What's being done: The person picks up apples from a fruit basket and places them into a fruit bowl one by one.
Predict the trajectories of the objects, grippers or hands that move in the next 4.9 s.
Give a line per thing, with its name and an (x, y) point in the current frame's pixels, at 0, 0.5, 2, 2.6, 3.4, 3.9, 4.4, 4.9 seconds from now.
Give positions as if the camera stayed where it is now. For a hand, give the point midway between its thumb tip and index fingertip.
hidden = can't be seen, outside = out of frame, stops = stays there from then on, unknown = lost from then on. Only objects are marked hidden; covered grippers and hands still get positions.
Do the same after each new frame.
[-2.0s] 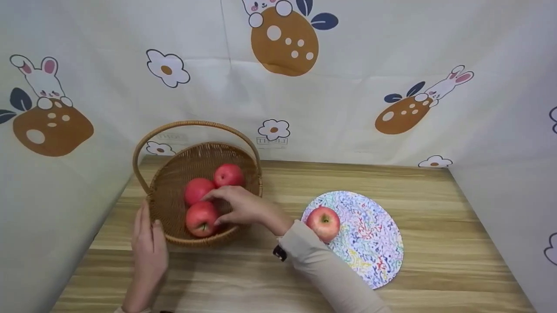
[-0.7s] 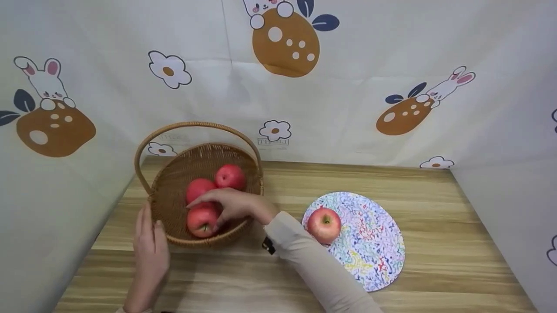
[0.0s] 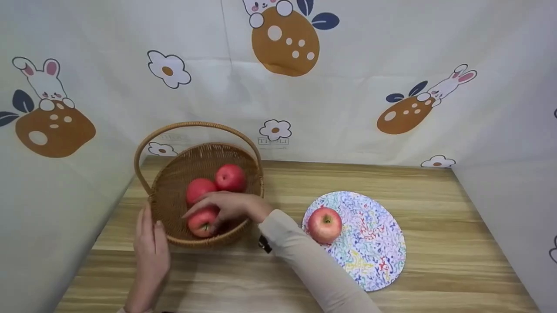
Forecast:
red-yellow apple: (204, 221) (203, 221) (202, 223) (201, 221) (199, 218) (200, 215) (199, 210) (202, 206)
right hand: (194, 229) (198, 229) (194, 226) (192, 223) (190, 221) (190, 219) (191, 211) (192, 208)

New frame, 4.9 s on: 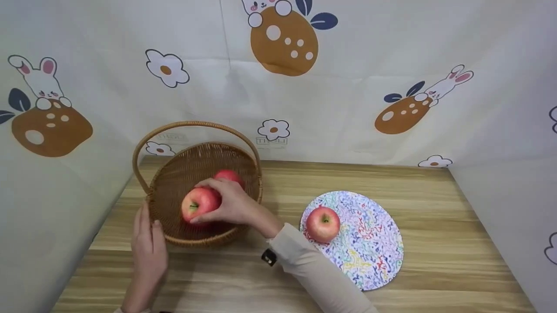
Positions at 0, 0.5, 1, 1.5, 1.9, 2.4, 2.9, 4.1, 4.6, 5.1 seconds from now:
red-yellow apple: (200, 205) (201, 202) (202, 201) (203, 200) (205, 199) (210, 200) (216, 199) (229, 198) (234, 198) (239, 198)
right hand: (190, 207) (192, 203) (194, 201) (195, 200) (197, 200) (202, 200) (208, 198) (224, 197) (228, 197) (233, 197)

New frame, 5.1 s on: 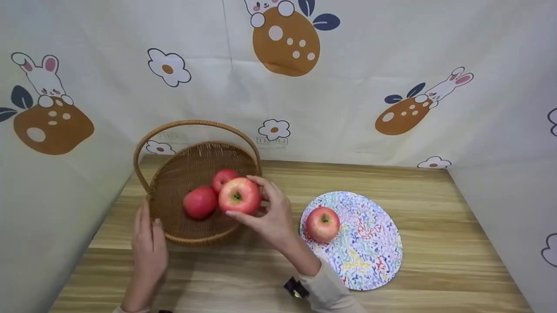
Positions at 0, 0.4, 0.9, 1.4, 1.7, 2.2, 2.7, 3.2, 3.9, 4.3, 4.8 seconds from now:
red-yellow apple: (239, 197) (245, 198) (254, 198) (262, 198) (266, 200) (276, 198) (283, 199) (290, 197) (298, 197) (303, 198) (310, 199)
right hand: (233, 197) (239, 196) (248, 195) (256, 198) (259, 200) (268, 200) (275, 199) (283, 198) (291, 196) (295, 198) (303, 198)

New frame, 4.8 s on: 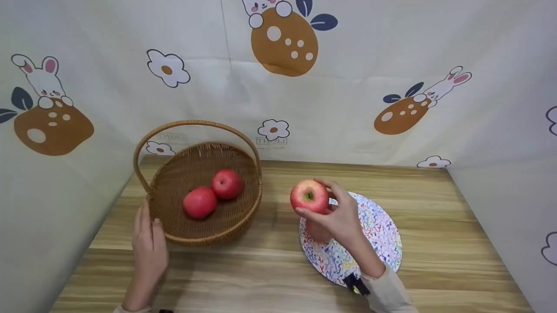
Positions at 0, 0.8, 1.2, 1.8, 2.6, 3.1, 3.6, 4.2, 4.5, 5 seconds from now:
red-yellow apple: (309, 198) (320, 196) (324, 193) (334, 190) (339, 189) (341, 190) (341, 193) (339, 195) stops
right hand: (302, 198) (314, 195) (319, 192) (328, 189) (334, 187) (336, 188) (337, 191) (335, 193) stops

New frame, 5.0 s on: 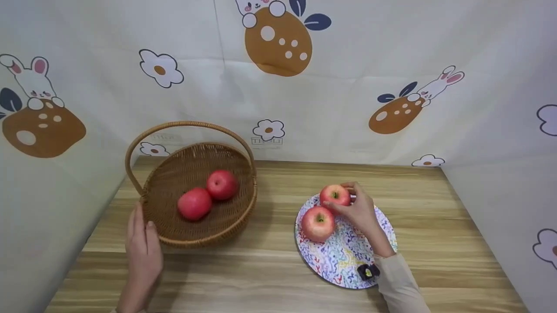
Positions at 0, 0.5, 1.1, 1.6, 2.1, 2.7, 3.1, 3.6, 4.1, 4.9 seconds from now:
right hand: (330, 196) (330, 197) (330, 195) (331, 194) (332, 193) (334, 188) (333, 186) (330, 186) (325, 188) (310, 190)

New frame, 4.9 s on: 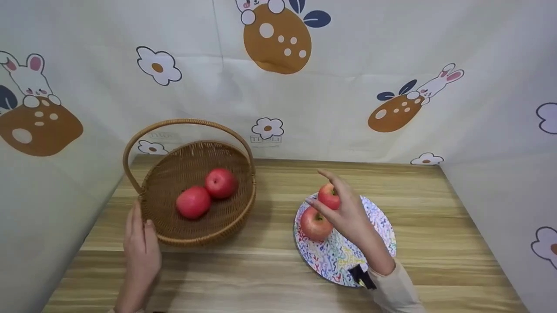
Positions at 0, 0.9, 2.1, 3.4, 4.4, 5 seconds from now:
right hand: (309, 189) (286, 188) (256, 186) (225, 184) (211, 181) (206, 179)

